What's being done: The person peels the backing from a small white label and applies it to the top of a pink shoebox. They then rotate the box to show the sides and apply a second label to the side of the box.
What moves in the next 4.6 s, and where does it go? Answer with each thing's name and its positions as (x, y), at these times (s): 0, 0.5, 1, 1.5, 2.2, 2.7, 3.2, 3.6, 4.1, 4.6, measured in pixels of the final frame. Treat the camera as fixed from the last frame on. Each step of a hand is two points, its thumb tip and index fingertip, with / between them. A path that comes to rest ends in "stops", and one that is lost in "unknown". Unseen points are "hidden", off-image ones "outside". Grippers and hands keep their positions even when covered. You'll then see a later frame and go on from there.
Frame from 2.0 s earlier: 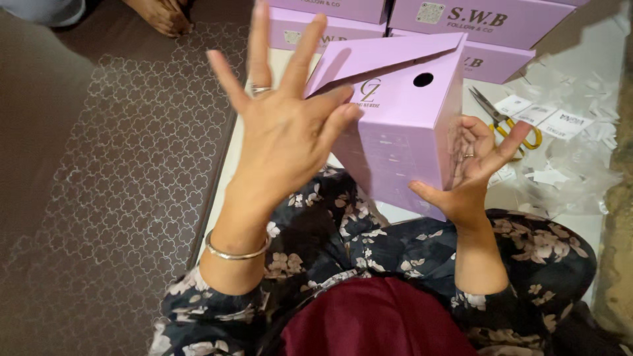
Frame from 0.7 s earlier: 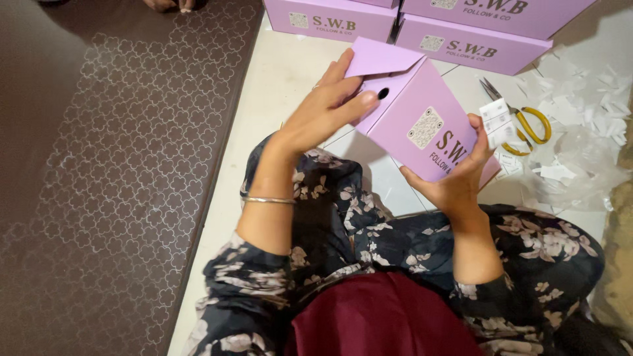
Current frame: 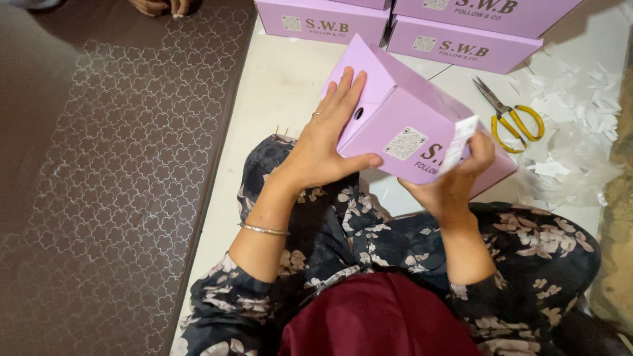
pink shoebox: (410, 124) (399, 128) (396, 126) (387, 123) (391, 86) (379, 89) (374, 103) (368, 111) (347, 133) (361, 144)
white printed label: (459, 144) (449, 108) (531, 120) (536, 114) (537, 113) (522, 116) (520, 112) (518, 109) (516, 104) (496, 169)
left hand: (380, 162)/(359, 73) (340, 149)/(332, 95) (341, 122)/(325, 91) (327, 107)/(315, 90) (323, 117)/(300, 78) (309, 107)/(291, 83) (311, 109)/(295, 84) (317, 110)/(271, 81) (331, 132)/(296, 124) (318, 143)/(328, 119)
right hand: (393, 161)/(449, 132) (398, 148)/(444, 109) (453, 136)/(532, 114) (452, 133)/(540, 115) (469, 133)/(540, 117) (452, 138)/(527, 109) (450, 123)/(510, 111) (428, 129)/(504, 101) (445, 157)/(501, 113) (392, 235)/(470, 175)

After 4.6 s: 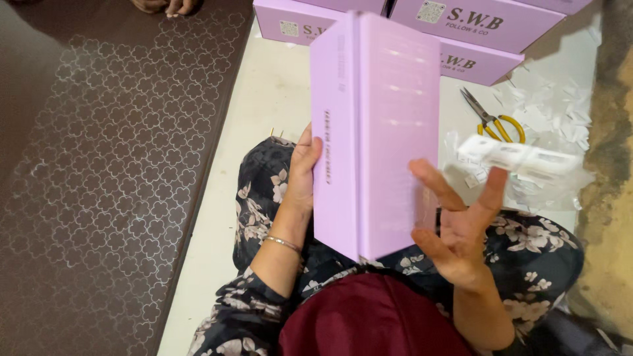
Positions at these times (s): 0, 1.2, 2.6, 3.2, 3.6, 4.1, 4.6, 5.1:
pink shoebox: (374, 136) (421, 173) (420, 193) (341, 206) (332, 250) (392, 195) (408, 206) (385, 206)
white printed label: (519, 158) hidden (572, 183) (599, 223) (577, 199) (539, 172) (530, 181) (442, 206)
left hand: (327, 135)/(336, 112) (401, 223)/(385, 147) (341, 232)/(353, 177) (272, 195)/(289, 168) (275, 187)/(291, 167) (254, 177)/(230, 130) (371, 250)/(387, 188) (353, 241)/(360, 191)
right hand: (407, 229)/(492, 165) (485, 173)/(442, 150) (480, 238)/(567, 198) (450, 306)/(568, 218) (433, 305)/(538, 188) (453, 205)/(529, 179) (439, 210)/(515, 190) (456, 214)/(449, 215)

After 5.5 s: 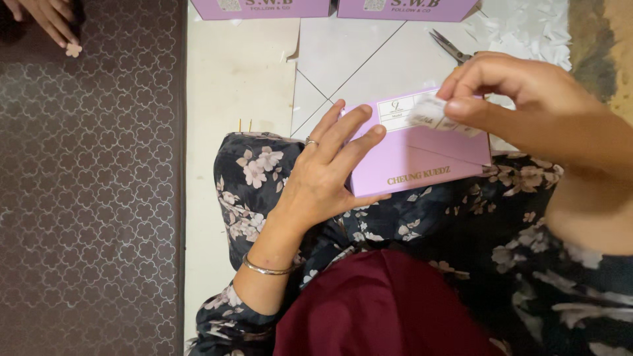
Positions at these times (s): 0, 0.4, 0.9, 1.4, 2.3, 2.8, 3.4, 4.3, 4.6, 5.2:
pink shoebox: (417, 143) (412, 146) (407, 147) (406, 148) (395, 152) (390, 154) (384, 156) stops
white printed label: (443, 115) (425, 116) (417, 115) (414, 117) (406, 120) (398, 124) stops
left hand: (384, 194)/(380, 129) (381, 196)/(376, 133) (378, 194)/(372, 137) (377, 195)/(371, 141) unknown
right hand: (451, 113)/(456, 114) (421, 115)/(447, 109) (410, 116)/(440, 110) (405, 119)/(438, 112) (396, 118)/(430, 115) (387, 122)/(419, 119) (380, 123)/(417, 122) (403, 130)/(412, 118) (415, 125)/(410, 111) (424, 126)/(414, 110)

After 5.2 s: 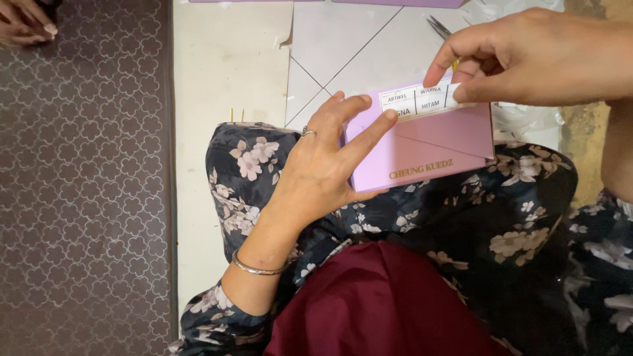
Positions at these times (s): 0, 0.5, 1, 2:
pink shoebox: (419, 133) (421, 131) (421, 132) (431, 151)
white printed label: (423, 101) (424, 100) (423, 100) (434, 123)
left hand: (383, 184)/(393, 113) (382, 184)/(394, 116) (378, 188)/(389, 118) (410, 123)/(398, 91)
right hand: (462, 99)/(447, 83) (461, 93)/(460, 54) (505, 76)/(504, 40) (464, 107)/(468, 87)

